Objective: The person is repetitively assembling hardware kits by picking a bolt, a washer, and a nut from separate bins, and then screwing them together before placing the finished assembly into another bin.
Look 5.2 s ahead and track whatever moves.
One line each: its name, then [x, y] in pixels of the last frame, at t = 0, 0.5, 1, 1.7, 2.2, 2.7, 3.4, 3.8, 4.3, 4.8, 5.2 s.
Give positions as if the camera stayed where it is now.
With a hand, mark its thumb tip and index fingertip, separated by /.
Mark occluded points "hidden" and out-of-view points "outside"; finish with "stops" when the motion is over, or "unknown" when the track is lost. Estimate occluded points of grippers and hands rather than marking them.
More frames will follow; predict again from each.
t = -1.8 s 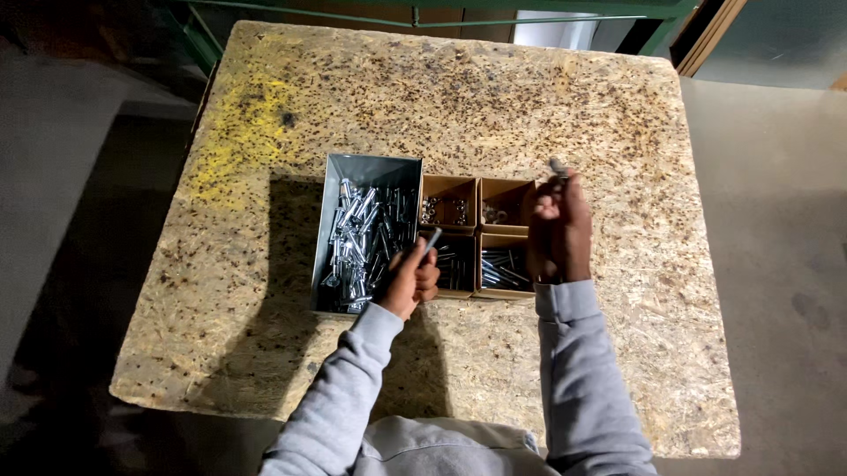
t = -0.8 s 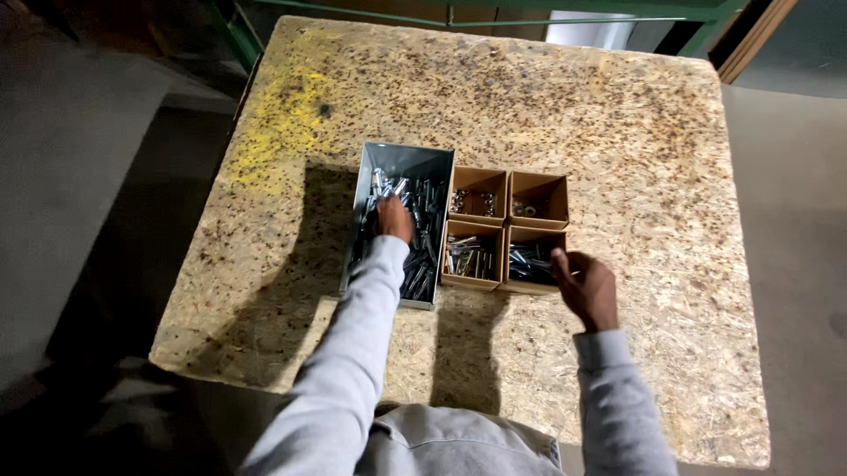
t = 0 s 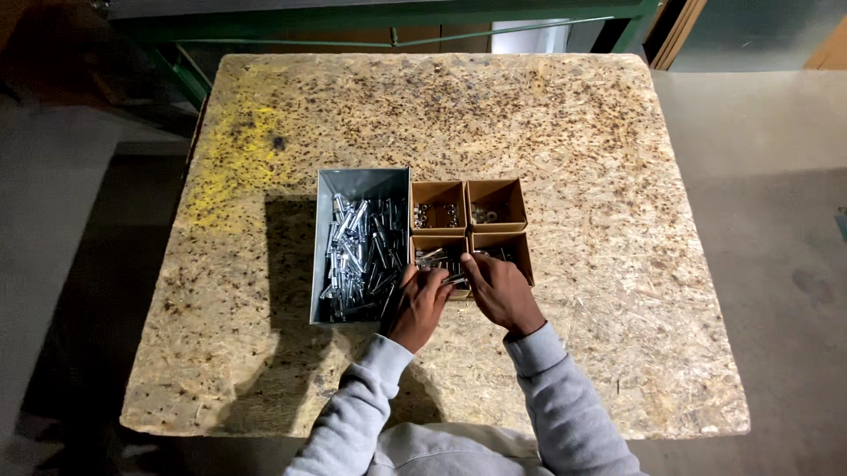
steel sleeve anchor bolt: [453, 279] [446, 270] [451, 271] [451, 275] [392, 275] [358, 314] [361, 308] [380, 299] [425, 287] [439, 297] [439, 298]
small steel hex nut: hidden [456, 264] [463, 264] [462, 267] hidden hidden [446, 251] [468, 247] [497, 242] hidden hidden
small steel washer: hidden hidden hidden hidden [396, 272] [364, 312] [367, 303] [385, 295] [431, 284] [443, 292] [447, 294]
left hand: [451, 285]/[448, 275] [440, 278]/[436, 271] [444, 282]/[440, 279] [449, 282]/[449, 282] [390, 285]/[396, 288] [357, 319]/[371, 323] [357, 314]/[369, 318] [371, 307]/[386, 306] [422, 289]/[435, 293] [434, 301]/[447, 306] [436, 298]/[443, 311]
right hand: [466, 252]/[469, 285] [475, 255]/[474, 254] [459, 256]/[463, 254] [464, 267]/[461, 243] [490, 287]/[488, 293] [412, 375]/[411, 371] [444, 251]/[445, 250] [415, 261]/[417, 251] [512, 239]/[490, 222] [495, 213]/[508, 180] [443, 316]/[436, 288]

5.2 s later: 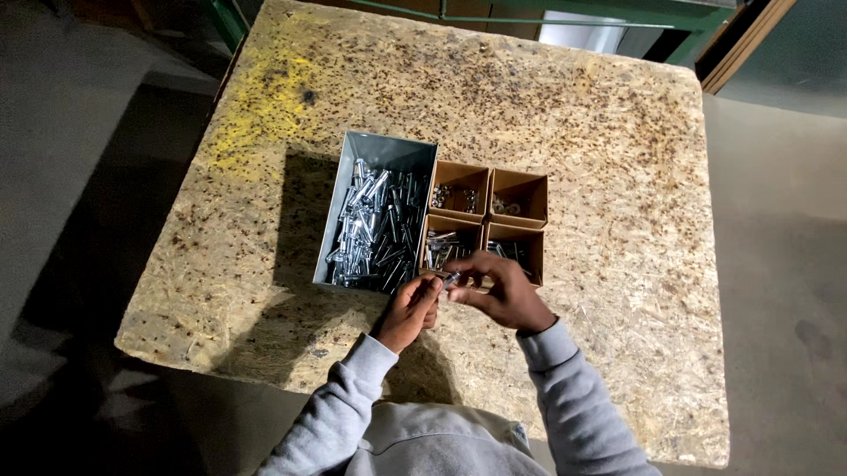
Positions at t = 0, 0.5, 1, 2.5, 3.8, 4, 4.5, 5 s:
steel sleeve anchor bolt: [445, 280] [420, 275] [427, 282] hidden hidden hidden hidden hidden
small steel washer: [453, 278] [546, 199] hidden hidden hidden hidden hidden hidden
steel sleeve anchor bolt: hidden hidden hidden [405, 204] [470, 269] [471, 266] [474, 259] [465, 257]
left hand: [441, 279]/[446, 294] [413, 278]/[421, 294] [418, 292]/[425, 284] [402, 218]/[404, 230] [467, 274]/[468, 276] [468, 272]/[471, 274] [462, 264]/[465, 273] [462, 265]/[468, 270]
right hand: [446, 299]/[444, 270] [560, 213]/[550, 207] [425, 285]/[429, 273] [476, 313]/[474, 317] [481, 254]/[485, 284] [476, 268]/[476, 259] [481, 272]/[484, 240] [469, 261]/[469, 254]

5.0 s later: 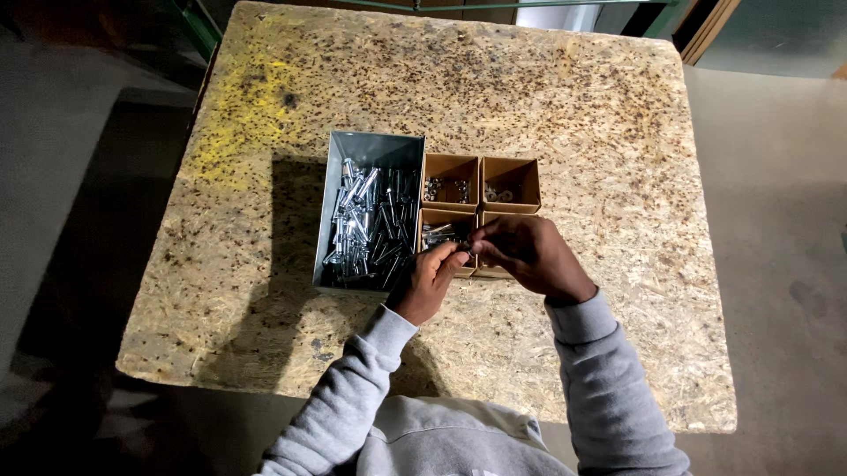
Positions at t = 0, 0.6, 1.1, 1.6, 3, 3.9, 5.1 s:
steel sleeve anchor bolt: [464, 247] [461, 254] [440, 252] [425, 248] [434, 268] [436, 251] hidden
small steel hex nut: [474, 246] [470, 254] [523, 203] hidden hidden hidden hidden
steel anchor sleeve: hidden hidden hidden hidden [434, 268] [507, 254] hidden
left hand: [462, 256]/[468, 261] [457, 253]/[461, 266] [435, 257]/[441, 251] [427, 252]/[431, 251] [434, 254]/[453, 257] [443, 234]/[431, 225] [394, 234]/[400, 222]
right hand: [469, 251]/[468, 244] [474, 259]/[471, 251] [527, 206]/[522, 195] [441, 215]/[438, 199] [515, 193]/[505, 187] [502, 262]/[511, 265] [476, 300]/[481, 303]

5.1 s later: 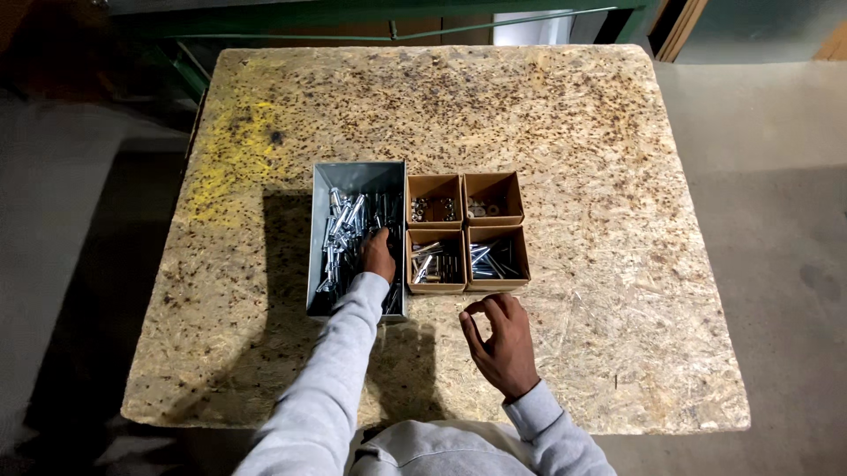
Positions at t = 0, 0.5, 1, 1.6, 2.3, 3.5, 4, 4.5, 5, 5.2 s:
steel sleeve anchor bolt: hidden [439, 292] [439, 309] [440, 309] [485, 303] [523, 295] [478, 290] [512, 249] [495, 261] hidden
small steel hex nut: hidden [430, 281] [423, 300] [421, 301] [425, 206] hidden hidden hidden hidden hidden
left hand: [385, 254]/[389, 242] [440, 286]/[429, 273] [402, 288]/[406, 314] [410, 286]/[414, 295] [431, 206]/[425, 192] [500, 200]/[494, 187] [467, 286]/[466, 278] [331, 252]/[338, 250] [427, 268]/[424, 254] [411, 271]/[411, 263]
right hand: [462, 312]/[467, 315] [455, 294]/[453, 325] [455, 301]/[464, 334] [456, 300]/[462, 334] [501, 300]/[503, 330] [537, 294]/[537, 323] [497, 284]/[496, 318] [528, 259]/[526, 284] [498, 272]/[506, 301] [482, 309]/[499, 341]

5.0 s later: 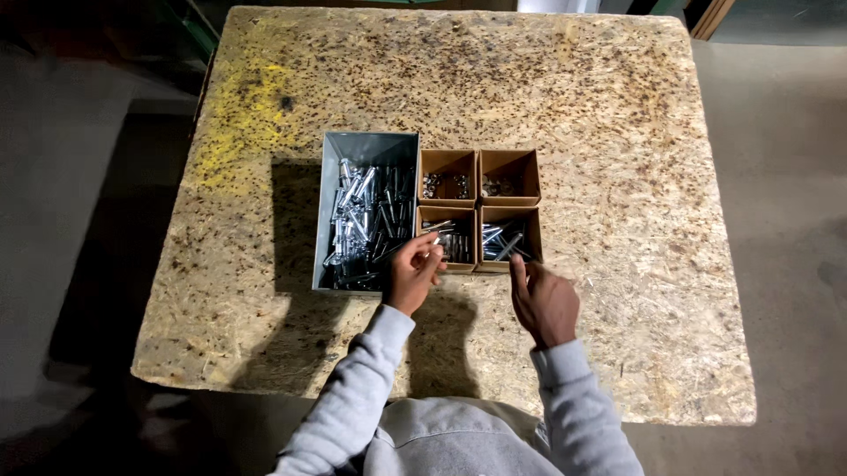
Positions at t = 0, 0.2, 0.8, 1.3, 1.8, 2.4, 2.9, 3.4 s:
steel sleeve anchor bolt: hidden hidden hidden [457, 274] [443, 268] [447, 266] [481, 278] [467, 266]
left hand: [439, 250]/[436, 235] [422, 252]/[423, 243] [394, 202]/[388, 210] [446, 281]/[454, 272] [432, 279]/[437, 272] [440, 276]/[443, 267] [488, 286]/[478, 266] [454, 274]/[460, 279]
right hand: [512, 258]/[518, 288] [493, 295]/[509, 327] [476, 315]/[495, 344] [471, 262]/[474, 293] [459, 257]/[459, 260] [455, 258]/[460, 258] [499, 270]/[493, 260] [481, 269]/[476, 258]

